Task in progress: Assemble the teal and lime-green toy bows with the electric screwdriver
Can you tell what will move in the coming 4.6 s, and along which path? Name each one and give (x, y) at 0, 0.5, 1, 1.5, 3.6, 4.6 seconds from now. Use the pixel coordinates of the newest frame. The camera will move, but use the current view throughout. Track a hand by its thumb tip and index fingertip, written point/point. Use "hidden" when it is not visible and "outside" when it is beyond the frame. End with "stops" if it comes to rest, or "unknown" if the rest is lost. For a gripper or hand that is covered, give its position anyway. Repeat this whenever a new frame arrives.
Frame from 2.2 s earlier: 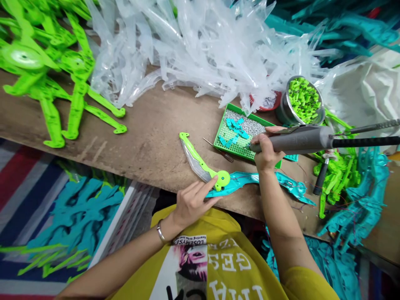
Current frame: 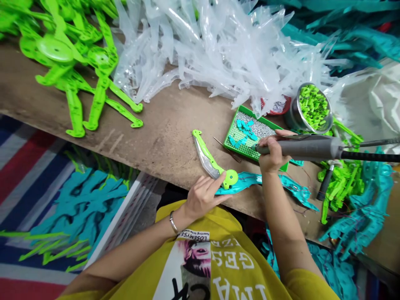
lime-green bow limb with clear blade: (209, 157) (208, 159) (204, 155) (207, 159) (203, 155) (209, 149)
teal toy bow body: (259, 180) (259, 180) (259, 180) (259, 180) (259, 180) (284, 186)
gray electric screwdriver: (305, 148) (314, 163) (305, 148) (297, 133) hidden (303, 140)
left hand: (231, 194)/(226, 172) (232, 195)/(227, 172) (231, 196)/(227, 178) (231, 195)/(226, 174) (231, 193)/(225, 174) (226, 182)/(231, 162)
right hand: (271, 138)/(279, 134) (261, 151)/(264, 152) unknown

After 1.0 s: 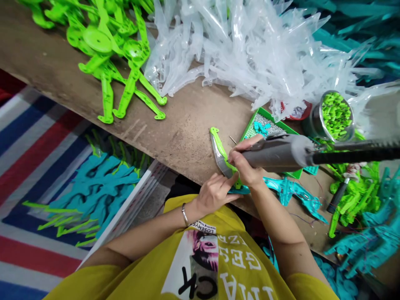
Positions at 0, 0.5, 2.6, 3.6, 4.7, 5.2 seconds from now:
lime-green bow limb with clear blade: (222, 152) (225, 157) (222, 153) (237, 151) (234, 148) (238, 155)
teal toy bow body: (286, 190) (286, 190) (286, 190) (295, 192) (269, 181) (272, 182)
gray electric screwdriver: (333, 156) (325, 140) hidden (327, 149) stops
left hand: (241, 196)/(239, 178) (242, 195)/(239, 174) (242, 193)/(238, 174) (237, 182)/(245, 162) (223, 174)/(247, 162) (237, 185)/(256, 182)

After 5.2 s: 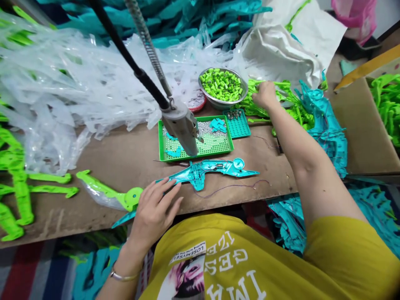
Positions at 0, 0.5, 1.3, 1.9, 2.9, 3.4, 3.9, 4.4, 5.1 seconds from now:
teal toy bow body: (196, 174) (195, 174) (191, 175) (188, 178) (188, 179) (187, 185) stops
thin lime-green bow limb half: hidden hidden (248, 164) (247, 164) (246, 163) (246, 163) (247, 165) (243, 181) (244, 181)
thin red wire: (231, 186) (231, 186) (231, 186) (231, 186) (225, 195) (234, 185) (235, 158) (233, 163) (232, 170)
left hand: (177, 198)/(183, 185) (182, 195)/(186, 184) (191, 192)/(184, 169) (186, 194)/(182, 172) (186, 198)/(181, 173) (178, 224)/(180, 212) (251, 189)/(246, 171) (245, 206)/(241, 188) (246, 205)/(244, 185)

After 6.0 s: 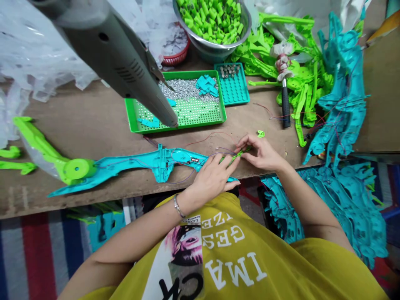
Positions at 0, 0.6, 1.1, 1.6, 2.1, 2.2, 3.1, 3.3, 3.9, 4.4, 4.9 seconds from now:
thin lime-green bow limb half: (240, 153) (238, 157) (233, 159) (241, 154) (241, 155) (241, 155) (249, 146) (249, 146) stops
left hand: (237, 182)/(239, 157) (226, 163)/(237, 144) (236, 168)/(229, 156) (235, 160)/(231, 155) (235, 162)/(228, 159) (235, 161)/(229, 160) (235, 166)/(234, 164) (234, 167)/(232, 167) (237, 170)/(233, 166) (237, 169)/(235, 163) (233, 168)/(237, 164)
right hand: (242, 156)/(239, 148) (242, 156)/(236, 150) (235, 153)/(233, 147) (240, 154)/(239, 147) (243, 157)/(241, 146) (244, 157)/(241, 149) (250, 156)/(246, 157) (250, 153)/(245, 155) (248, 151)/(247, 154) (249, 153)/(247, 155) (248, 150)/(249, 151)

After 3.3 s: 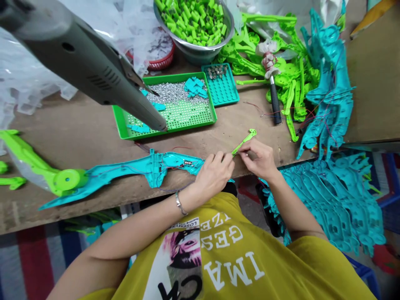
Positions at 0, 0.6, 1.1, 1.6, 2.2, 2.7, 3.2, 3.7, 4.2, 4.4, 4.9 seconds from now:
left hand: (227, 166)/(226, 167) (231, 169)/(227, 166) (231, 169)/(229, 162) (227, 168)/(231, 164) (230, 167)/(233, 164) (229, 167)/(233, 164) (230, 167)/(234, 164) (230, 167)/(234, 164) (230, 167)/(235, 163) (231, 167)/(234, 163) (227, 169)/(226, 151)
right hand: (242, 152)/(238, 154) (241, 150)/(239, 153) (242, 151)/(240, 154) (241, 149)/(242, 149) (248, 146)/(245, 147) (248, 143)/(247, 143) (247, 142)/(248, 143) (248, 142)/(249, 141) (248, 143)/(247, 145) (245, 148)/(244, 151) (252, 144)/(248, 142)

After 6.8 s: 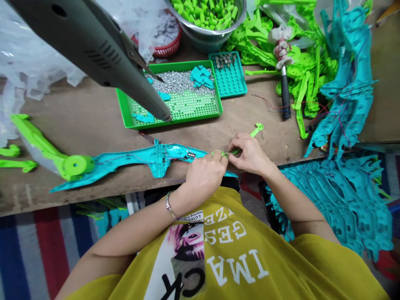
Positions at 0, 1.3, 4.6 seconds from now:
thin lime-green bow limb half: (251, 136) (245, 140) (234, 145)
left hand: (218, 163)/(219, 165) (201, 158)/(202, 162) (94, 227)/(119, 206)
right hand: (230, 153)/(229, 154) (219, 160)/(212, 160) (208, 178)/(197, 167)

